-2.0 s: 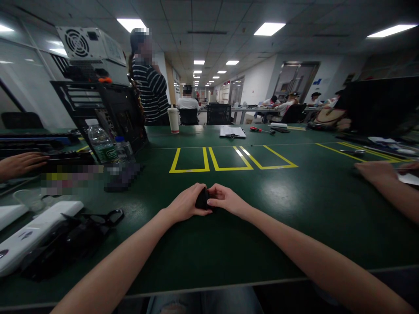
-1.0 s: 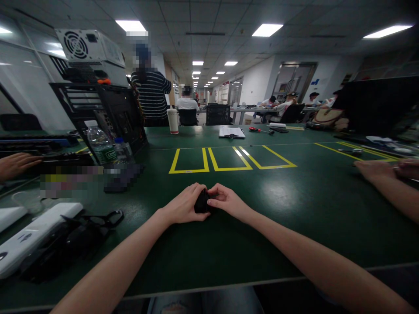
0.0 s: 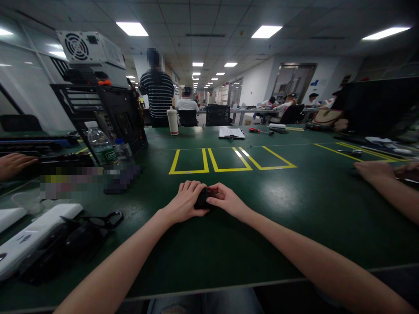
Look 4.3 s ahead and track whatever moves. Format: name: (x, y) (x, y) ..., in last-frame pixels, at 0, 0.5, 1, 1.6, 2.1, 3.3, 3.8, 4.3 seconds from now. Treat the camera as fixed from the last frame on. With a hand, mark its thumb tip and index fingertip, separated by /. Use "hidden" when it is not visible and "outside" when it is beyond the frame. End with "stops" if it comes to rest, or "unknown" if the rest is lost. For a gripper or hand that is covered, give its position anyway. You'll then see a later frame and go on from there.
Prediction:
left hand: (207, 211)/(208, 188) (207, 211)/(206, 187) (205, 211)/(201, 190) (206, 207)/(200, 188) (207, 205)/(202, 183) (209, 205)/(206, 185) stops

